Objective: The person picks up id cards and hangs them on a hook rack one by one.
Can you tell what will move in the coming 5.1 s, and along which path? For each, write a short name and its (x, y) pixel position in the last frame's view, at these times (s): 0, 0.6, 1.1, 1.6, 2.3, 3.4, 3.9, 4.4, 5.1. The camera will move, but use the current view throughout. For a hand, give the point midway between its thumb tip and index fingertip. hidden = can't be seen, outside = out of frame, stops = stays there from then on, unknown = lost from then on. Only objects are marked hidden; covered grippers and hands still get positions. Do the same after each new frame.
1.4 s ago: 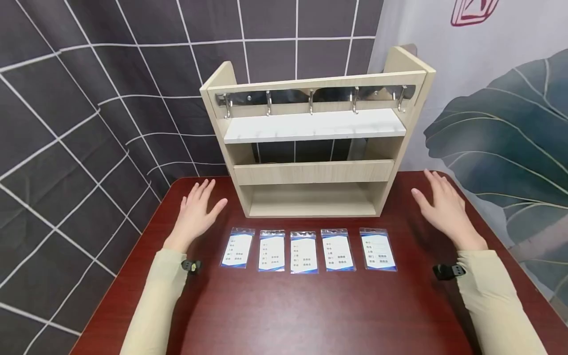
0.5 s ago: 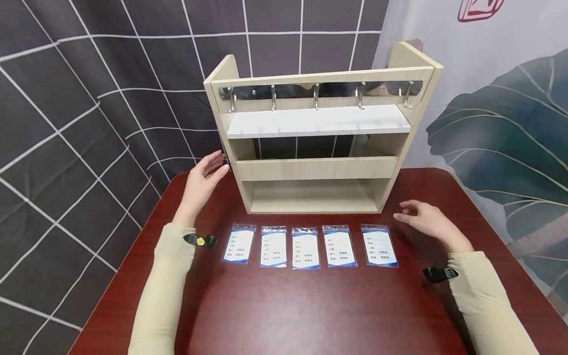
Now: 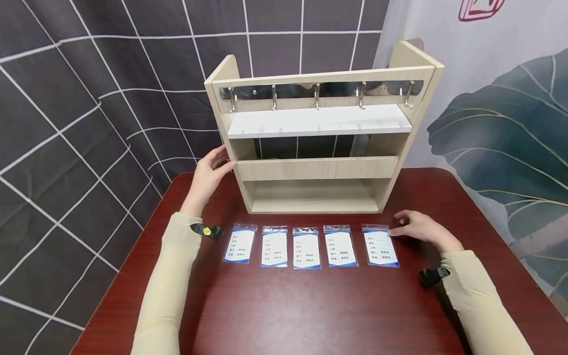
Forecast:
blue and white ID card: (380, 247) (381, 246) (381, 245) (380, 247) (378, 246) (350, 197) (323, 176) (291, 156) (251, 140)
right hand: (398, 226) (393, 231) (390, 232) (391, 235) (389, 232) (363, 177) (335, 155) (302, 132) (261, 117)

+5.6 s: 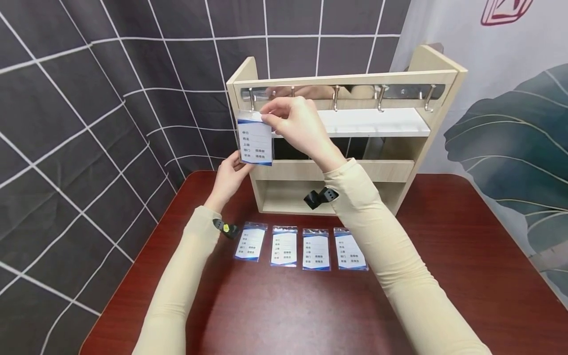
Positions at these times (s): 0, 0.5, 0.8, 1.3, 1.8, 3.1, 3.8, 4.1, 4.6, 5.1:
right hand: (265, 113) (260, 108) (261, 108) (262, 107) (262, 106) (319, 135) (356, 187) (358, 212) (360, 229) (357, 234)

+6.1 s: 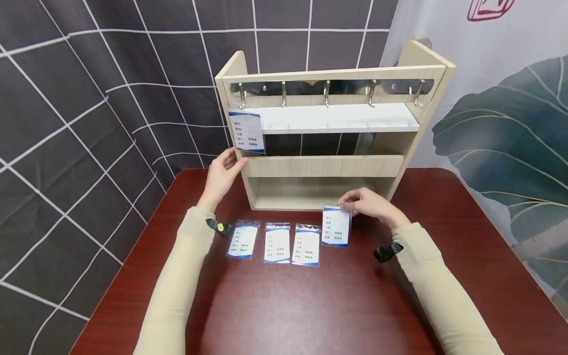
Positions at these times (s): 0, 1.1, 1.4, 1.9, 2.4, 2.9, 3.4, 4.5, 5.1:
blue and white ID card: (336, 225) (287, 140) (284, 135) stops
right hand: (345, 208) (297, 112) (293, 104) (292, 102) (292, 101) (293, 101) (290, 103) (307, 111) (322, 163)

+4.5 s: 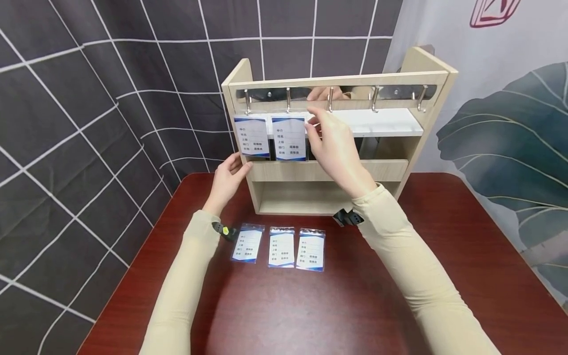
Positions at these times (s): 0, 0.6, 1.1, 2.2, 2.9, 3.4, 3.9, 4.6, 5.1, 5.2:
blue and white ID card: (311, 249) (311, 249) (311, 249) (311, 248) (315, 243) (325, 216) (329, 183) (328, 147) (326, 137) (326, 137)
right hand: (312, 116) (326, 167) (330, 216) (321, 235) (325, 227) (336, 198) (342, 161) (341, 121) (340, 111) (339, 110)

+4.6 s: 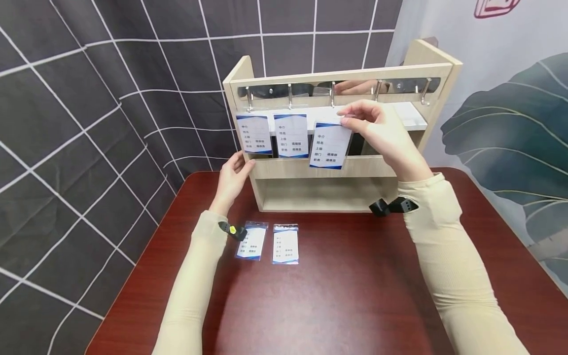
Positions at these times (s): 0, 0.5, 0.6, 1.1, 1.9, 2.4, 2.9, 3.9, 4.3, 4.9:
blue and white ID card: (330, 143) (328, 133) stops
right hand: (343, 117) (342, 107) (341, 106) (342, 103) (342, 102) (341, 101) (340, 103) (361, 111) (342, 157) (303, 214)

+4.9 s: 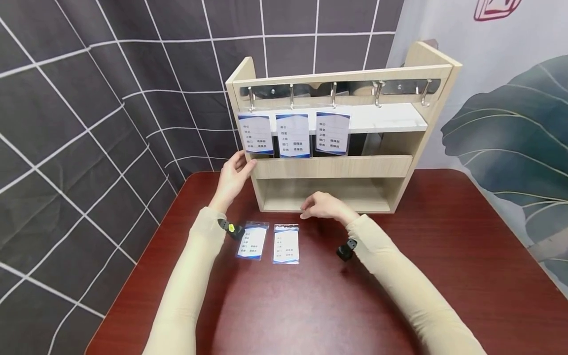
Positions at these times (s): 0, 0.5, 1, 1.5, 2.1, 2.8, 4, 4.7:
blue and white ID card: (286, 245) (286, 245) (285, 245) (286, 248) (308, 251) (339, 226) (378, 134) (378, 136)
right hand: (305, 214) (290, 227) (290, 235) (293, 233) (315, 235) (347, 210) (391, 109) (389, 103)

